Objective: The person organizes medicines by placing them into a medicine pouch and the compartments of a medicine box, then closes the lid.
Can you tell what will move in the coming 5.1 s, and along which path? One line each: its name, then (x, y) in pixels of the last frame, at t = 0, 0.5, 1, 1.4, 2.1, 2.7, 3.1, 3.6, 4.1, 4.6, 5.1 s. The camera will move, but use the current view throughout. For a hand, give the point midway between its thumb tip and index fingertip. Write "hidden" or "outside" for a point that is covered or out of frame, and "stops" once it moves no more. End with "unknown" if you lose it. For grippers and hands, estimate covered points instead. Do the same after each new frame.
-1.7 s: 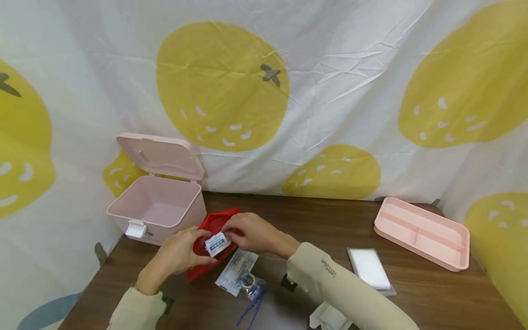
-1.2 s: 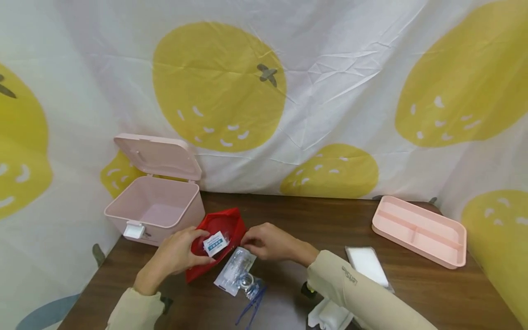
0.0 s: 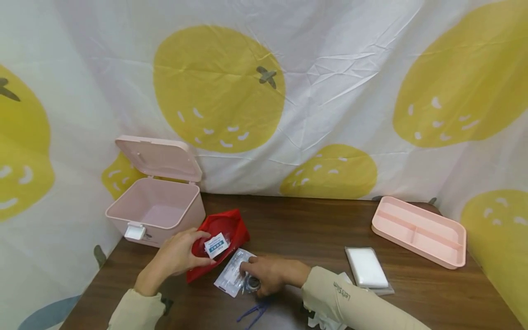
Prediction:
red first aid pouch: (219, 241) (223, 242) (221, 247) (217, 252) (217, 251) (219, 248) (219, 247) (219, 247) (221, 245) (225, 244) (226, 244)
tape roll in clear wrapper: (252, 282) (254, 265) (241, 239) (230, 235) (223, 240) (226, 251) (225, 253) (221, 251) stops
right hand: (256, 279) (257, 265) (245, 238) (235, 234) (232, 235) (236, 246) (236, 247) (231, 248) (242, 248) (252, 263) (251, 269)

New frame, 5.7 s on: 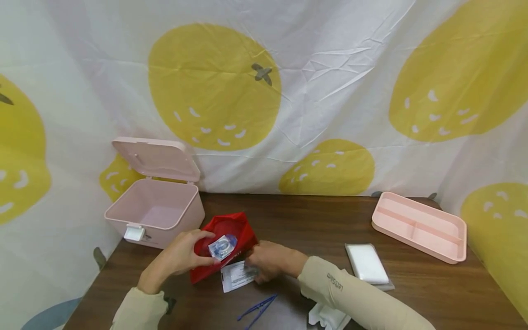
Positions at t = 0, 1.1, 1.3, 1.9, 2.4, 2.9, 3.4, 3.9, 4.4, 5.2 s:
flat bandage packet: (240, 275) (241, 253) (242, 250) (233, 239) (221, 243) (215, 245) (215, 247) (214, 248) (214, 247) (221, 245)
right hand: (258, 269) (260, 242) (260, 238) (250, 228) (237, 228) (232, 229) (236, 234) (234, 235) (232, 234) (246, 243)

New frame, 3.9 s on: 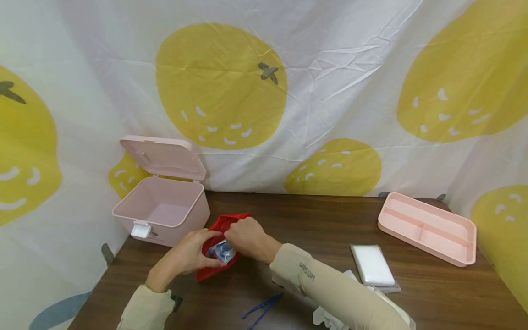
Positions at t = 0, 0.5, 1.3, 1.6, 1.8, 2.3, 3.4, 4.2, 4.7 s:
red first aid pouch: (221, 246) (221, 246) (226, 244) (230, 244) (231, 244) (232, 244) stops
blue plastic tweezers: (264, 307) (264, 307) (264, 307) (264, 307) (264, 307) (261, 310) (260, 293) (238, 247) (233, 249)
right hand: (239, 234) (236, 232) (251, 242) (260, 271) (268, 287) (272, 297) (273, 282) (254, 240) (247, 240)

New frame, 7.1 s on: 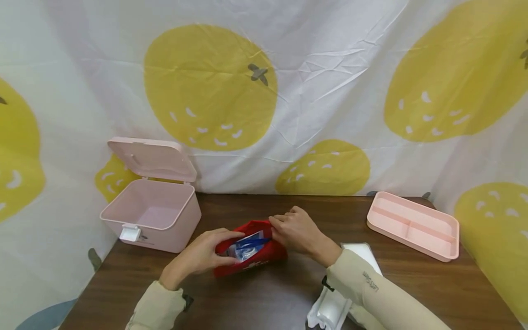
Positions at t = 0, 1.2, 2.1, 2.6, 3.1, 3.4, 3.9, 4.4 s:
red first aid pouch: (253, 248) (274, 249) (277, 252) (280, 248) (286, 245) stops
left hand: (246, 243) (255, 238) (258, 245) (260, 243) stops
right hand: (274, 222) (297, 216) (273, 233) (267, 231) (251, 248) (253, 248) (253, 248) (258, 248)

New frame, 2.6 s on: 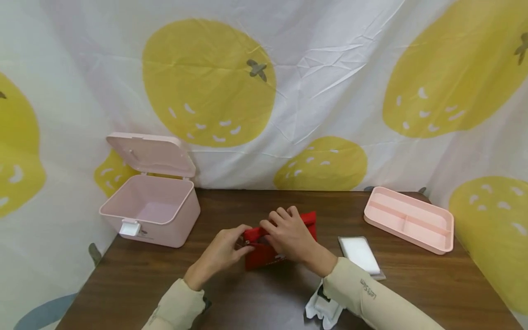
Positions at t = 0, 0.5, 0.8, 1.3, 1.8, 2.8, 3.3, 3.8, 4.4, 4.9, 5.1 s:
right hand: (266, 225) (250, 242) (252, 243) (252, 243) (257, 243) (284, 234) (295, 232) stops

